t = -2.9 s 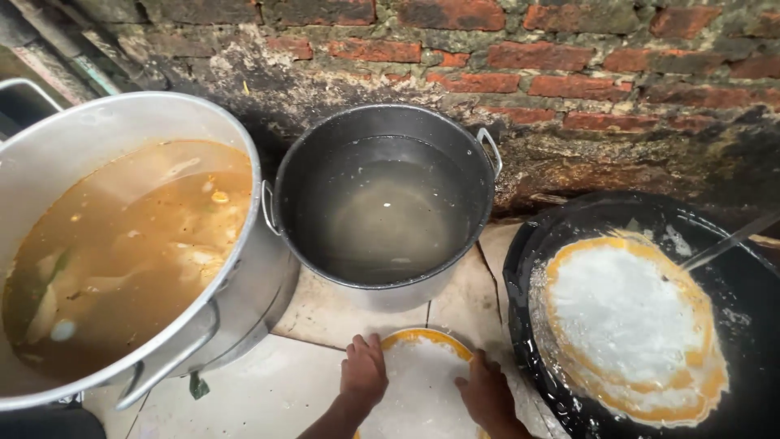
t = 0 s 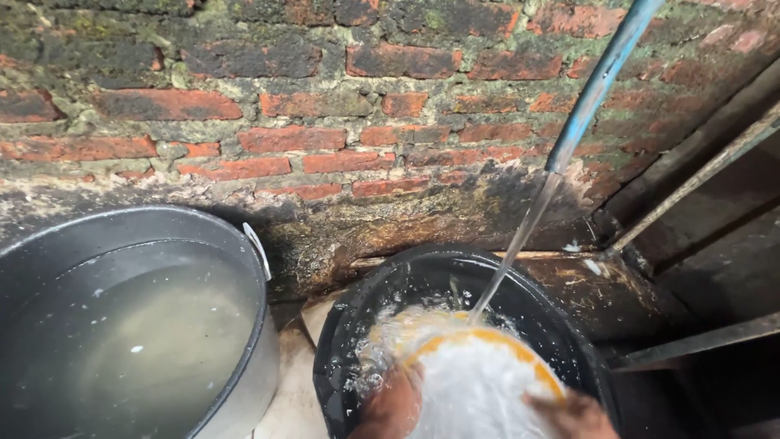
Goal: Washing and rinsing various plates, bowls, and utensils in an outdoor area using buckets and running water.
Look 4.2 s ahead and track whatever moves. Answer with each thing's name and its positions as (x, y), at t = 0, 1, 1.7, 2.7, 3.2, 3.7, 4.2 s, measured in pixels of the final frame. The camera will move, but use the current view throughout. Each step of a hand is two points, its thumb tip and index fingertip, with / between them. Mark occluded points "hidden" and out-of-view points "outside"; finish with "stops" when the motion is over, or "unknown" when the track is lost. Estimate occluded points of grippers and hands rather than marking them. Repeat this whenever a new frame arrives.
white plate with orange rim: (481, 396) (506, 350) outside outside outside stops
white plate with orange rim: hidden hidden (443, 407) (443, 407) (443, 407) (450, 384) (491, 358)
left hand: (415, 372)/(404, 365) (433, 364)/(405, 326) outside outside outside (416, 399)/(397, 365) unknown
right hand: (548, 411)/(550, 406) (495, 295)/(496, 289) outside outside (441, 397)/(443, 394) (521, 419)/(530, 411) (533, 345)/(541, 325)

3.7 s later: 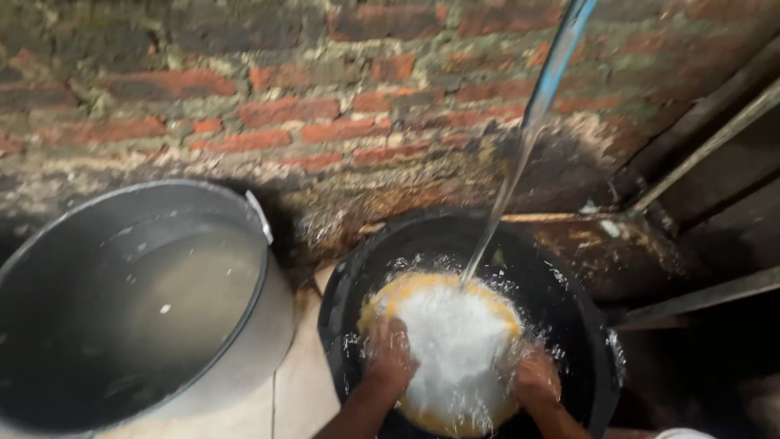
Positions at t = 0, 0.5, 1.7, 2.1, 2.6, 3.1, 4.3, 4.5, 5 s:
white plate with orange rim: (448, 350) (485, 326) (497, 327) outside outside outside outside stops
white plate with orange rim: hidden hidden hidden (437, 334) (437, 334) (437, 334) (450, 346) (449, 349) (475, 278)
right hand: (520, 383)/(530, 375) (524, 313)/(535, 293) (556, 315)/(549, 305) (319, 412)/(323, 407) outside outside (503, 405)/(503, 404) (505, 356)/(506, 356) (491, 241)/(490, 223)

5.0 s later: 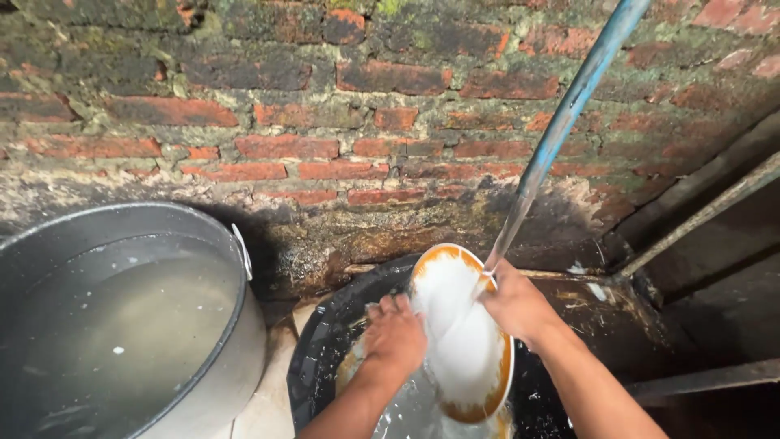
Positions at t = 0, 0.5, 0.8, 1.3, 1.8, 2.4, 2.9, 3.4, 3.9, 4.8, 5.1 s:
white plate with orange rim: (461, 332) (473, 313) (481, 342) outside outside outside outside stops
white plate with orange rim: (412, 412) (412, 412) (412, 412) (412, 412) (412, 412) (412, 412) (412, 412) (439, 379) (438, 382) (475, 306) (483, 285)
left hand: (419, 320)/(397, 305) (411, 305)/(385, 299) (387, 327)/(376, 323) outside outside outside outside (404, 370)/(396, 339) (406, 378)/(398, 362) (428, 303)/(404, 299) (418, 294)/(404, 297)
right hand: (480, 298)/(481, 278) (515, 276)/(509, 269) (539, 336)/(538, 329) outside/(273, 436) outside outside (317, 419)/(302, 416) (495, 379)/(496, 376) (488, 394)/(491, 390) (480, 256)/(478, 244) (532, 250)/(523, 251)

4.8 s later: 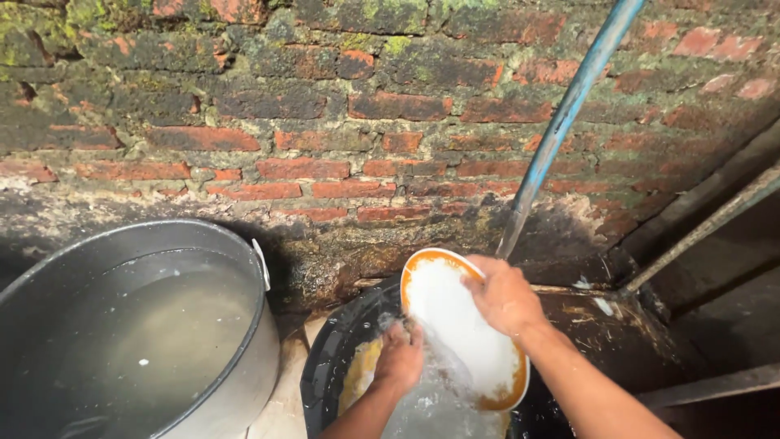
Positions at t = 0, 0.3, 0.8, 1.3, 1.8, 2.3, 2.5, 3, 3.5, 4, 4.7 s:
white plate with orange rim: (466, 329) (473, 308) (455, 357) outside outside outside outside stops
white plate with orange rim: (433, 415) (433, 415) (433, 415) (433, 415) (433, 415) (433, 415) (433, 415) (422, 397) (431, 395) (509, 380) (451, 323)
left hand: (418, 326)/(396, 321) (409, 317)/(395, 320) (381, 354)/(363, 353) outside outside outside outside (393, 394)/(386, 380) (392, 393)/(385, 364) (416, 375)/(406, 361) (402, 332)/(398, 341)
right hand: (467, 280)/(466, 267) (518, 274)/(511, 274) (497, 362)/(497, 355) outside outside outside outside (467, 376)/(467, 379) outside (539, 355)/(538, 352) (462, 269)/(466, 265)

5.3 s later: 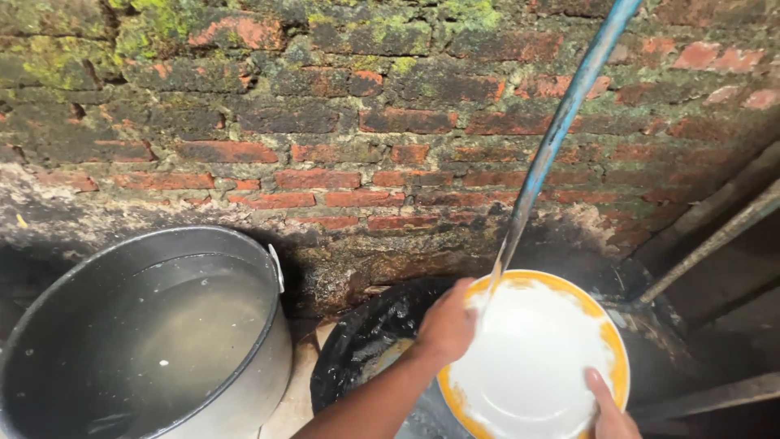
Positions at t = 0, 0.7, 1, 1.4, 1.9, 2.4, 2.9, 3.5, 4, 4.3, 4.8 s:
white plate with orange rim: (534, 360) (326, 387) outside outside outside outside stops
white plate with orange rim: (408, 396) (408, 396) (408, 396) (408, 396) (408, 396) (408, 396) (436, 402) (466, 412) (486, 327) (449, 300) (533, 349)
left hand: (473, 309)/(467, 283) outside outside outside outside outside (393, 377)/(382, 354) (405, 384)/(393, 358) (439, 325)/(415, 307) (405, 317)/(386, 320) (493, 298)/(495, 273)
right hand: (590, 370)/(586, 360) (370, 334)/(370, 330) outside outside outside (341, 388)/(341, 391) outside (523, 423)/(522, 420) (497, 295)/(491, 288) (484, 268)/(477, 271) (565, 383)/(569, 360)

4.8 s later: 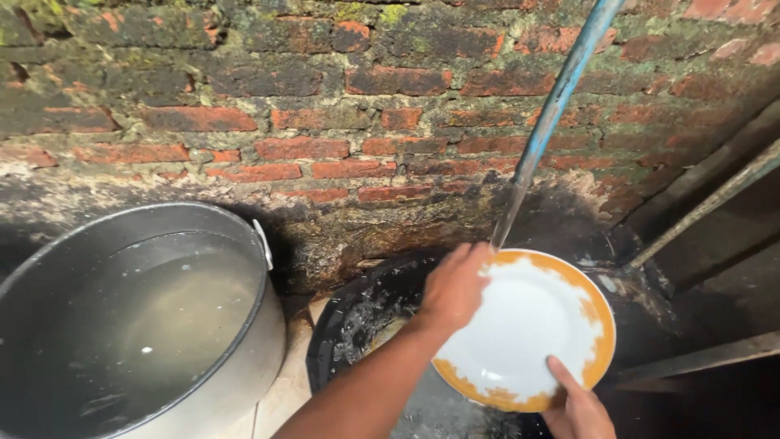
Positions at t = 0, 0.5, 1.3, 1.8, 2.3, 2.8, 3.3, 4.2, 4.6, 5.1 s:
white plate with orange rim: (522, 329) (381, 347) outside outside outside outside hidden hidden hidden hidden
white plate with orange rim: (439, 415) (439, 415) (439, 415) (439, 415) (439, 415) (432, 370) (458, 376) (488, 282) (549, 320) (479, 300)
left hand: (480, 277)/(483, 250) (285, 388)/(255, 371) outside outside outside (400, 347)/(400, 319) (410, 334)/(401, 314) (443, 277)/(399, 250) (521, 283)/(529, 235) (407, 282)/(384, 279)
right hand: (553, 362)/(557, 337) (448, 308)/(449, 303) outside outside (379, 332)/(379, 339) (497, 383)/(507, 376) (500, 381)/(511, 379) (544, 276)/(532, 275) (577, 329)/(570, 314) (525, 271)/(518, 277)

